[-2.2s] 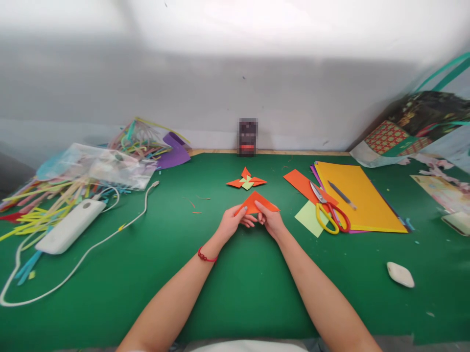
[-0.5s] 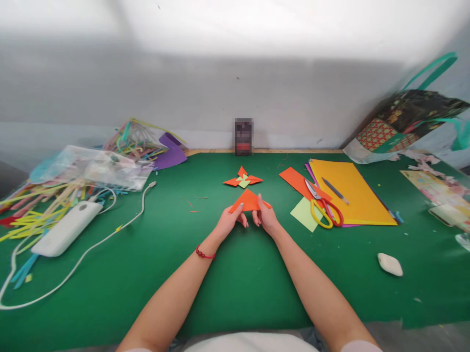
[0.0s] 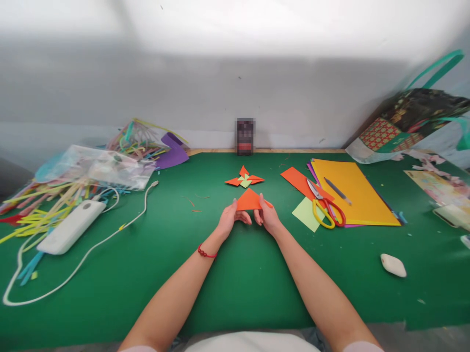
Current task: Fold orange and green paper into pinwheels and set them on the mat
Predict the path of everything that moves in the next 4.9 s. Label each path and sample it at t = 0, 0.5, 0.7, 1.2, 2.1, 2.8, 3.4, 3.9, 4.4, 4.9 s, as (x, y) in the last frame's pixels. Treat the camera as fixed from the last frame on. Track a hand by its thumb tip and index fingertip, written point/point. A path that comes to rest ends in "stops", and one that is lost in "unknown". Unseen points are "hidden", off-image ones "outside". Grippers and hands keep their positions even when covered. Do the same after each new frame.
left hand: (237, 197)/(247, 217) (235, 194)/(248, 217) (238, 196)/(247, 214) (241, 197)/(247, 215) (249, 205)/(248, 212) (244, 202)/(246, 205) (243, 210)/(249, 200) (261, 235)/(252, 211) (260, 234)/(253, 210) (255, 230)/(252, 211)
right hand: (261, 193)/(254, 208) (268, 191)/(250, 201) (268, 190)/(248, 197) (248, 202)/(252, 216) (250, 202)/(259, 220) (255, 201)/(255, 204) (256, 200)/(254, 202) (256, 204)/(252, 191) stops

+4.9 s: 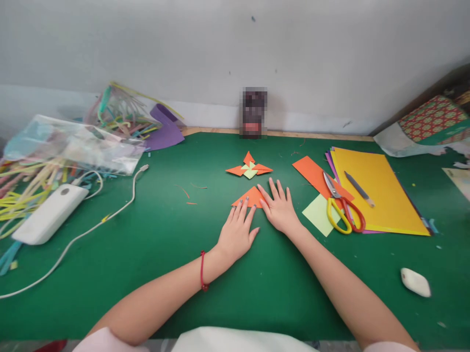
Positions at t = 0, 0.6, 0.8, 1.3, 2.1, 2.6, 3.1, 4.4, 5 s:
orange folded paper triangle: (253, 198) (253, 198) (254, 197) (254, 198) (256, 201) (256, 203) (256, 204) stops
left hand: (257, 227)/(255, 206) (259, 228)/(254, 206) (259, 226)/(255, 205) (247, 202)/(244, 192) (247, 202)/(250, 196) (246, 200)/(248, 199) (246, 199)/(250, 201) (245, 200)/(254, 206) (253, 206)/(253, 207)

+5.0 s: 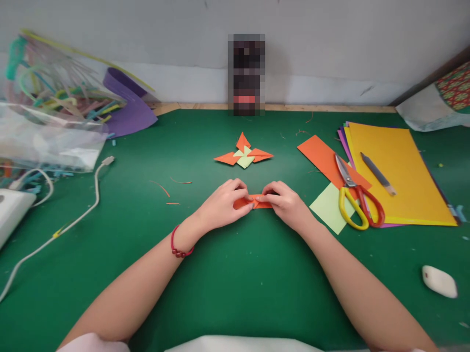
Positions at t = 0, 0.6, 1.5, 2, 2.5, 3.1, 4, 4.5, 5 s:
orange folded paper triangle: (256, 202) (255, 189) (262, 200) (264, 199) (264, 204) (264, 208) (262, 212) stops
left hand: (248, 203)/(249, 204) (252, 198)/(249, 196) (263, 204)/(264, 201) (261, 200)/(263, 203) (264, 203)/(266, 214) (267, 208)/(264, 219) (262, 207)/(267, 223) (266, 210)/(265, 222) (264, 210)/(263, 224)
right hand: (267, 195)/(256, 203) (263, 193)/(264, 178) (265, 190)/(266, 197) (268, 188)/(267, 198) (264, 192)/(265, 201) (262, 195)/(268, 206) (262, 199)/(267, 208) (260, 199)/(265, 209) (258, 205)/(262, 211)

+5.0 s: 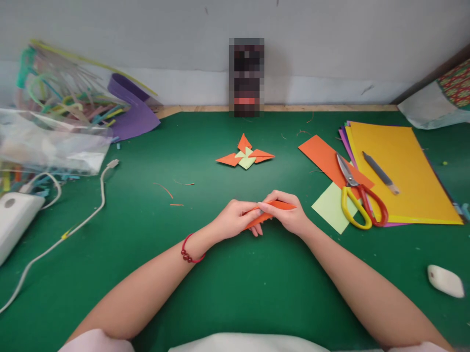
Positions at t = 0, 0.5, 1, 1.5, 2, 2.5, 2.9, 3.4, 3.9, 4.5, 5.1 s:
orange folded paper triangle: (267, 212) (264, 212) (265, 210) (267, 207) (267, 205) (263, 216) (260, 214) (258, 208) (265, 200) (268, 211) (266, 218)
left hand: (266, 210)/(266, 224) (264, 207)/(268, 222) (266, 206)/(266, 216) (264, 202)/(263, 211) (263, 201)/(264, 211) (264, 208)/(264, 219) (265, 204)/(259, 217) (262, 197)/(257, 210) (264, 201)/(259, 214) (263, 206)/(264, 224) (269, 213)/(267, 226)
right hand: (260, 205)/(265, 211) (260, 202)/(265, 208) (259, 197)/(266, 205) (268, 189)/(272, 201) (274, 184)/(274, 198) (289, 182)/(271, 207) (285, 181)/(283, 206) (263, 192)/(267, 213) (262, 195)/(266, 213) (261, 195)/(269, 210) (260, 200)/(267, 216)

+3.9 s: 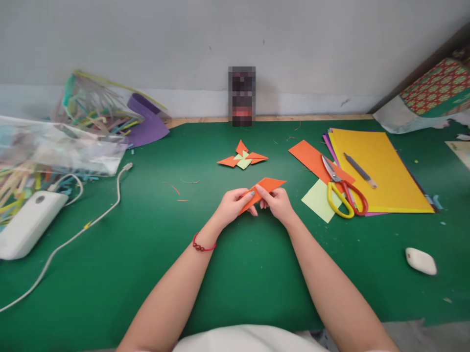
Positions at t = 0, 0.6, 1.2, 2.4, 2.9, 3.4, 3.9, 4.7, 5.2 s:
orange folded paper triangle: (259, 193) (262, 202) (261, 207) (259, 207) (260, 206) (262, 204) (265, 199) (265, 200) (261, 207)
left hand: (258, 192)/(255, 205) (258, 197)/(260, 214) (263, 202)/(262, 216) (262, 204)/(258, 216) (263, 201)/(263, 212) (262, 202)/(259, 213) (260, 199)/(262, 212) (262, 200)/(262, 213) (262, 203)/(260, 214)

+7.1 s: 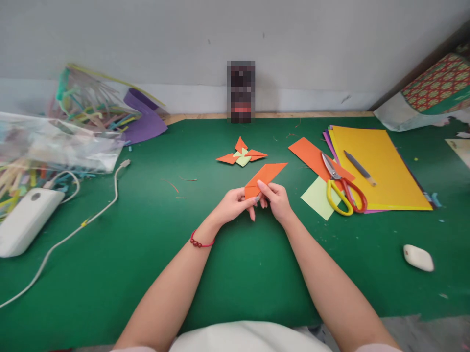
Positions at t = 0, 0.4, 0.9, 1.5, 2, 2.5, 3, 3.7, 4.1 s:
orange folded paper triangle: (261, 181) (264, 185) (259, 189) (251, 193) (241, 201) (252, 206) (250, 208) (258, 200) (263, 195)
left hand: (263, 200)/(258, 204) (264, 202)/(255, 209) (261, 198)/(258, 192) (252, 186)/(253, 193) (245, 188)/(252, 197) (255, 199)/(251, 205) (252, 193)/(249, 205) (239, 183)/(248, 202) (240, 184)/(259, 191)
right hand: (257, 182)/(260, 201) (277, 170)/(273, 193) (267, 175)/(269, 197) (262, 183)/(265, 190) (255, 196)/(259, 201) (262, 192)/(264, 202) (257, 201)/(261, 206) (265, 194)/(270, 200) (269, 187)/(278, 193)

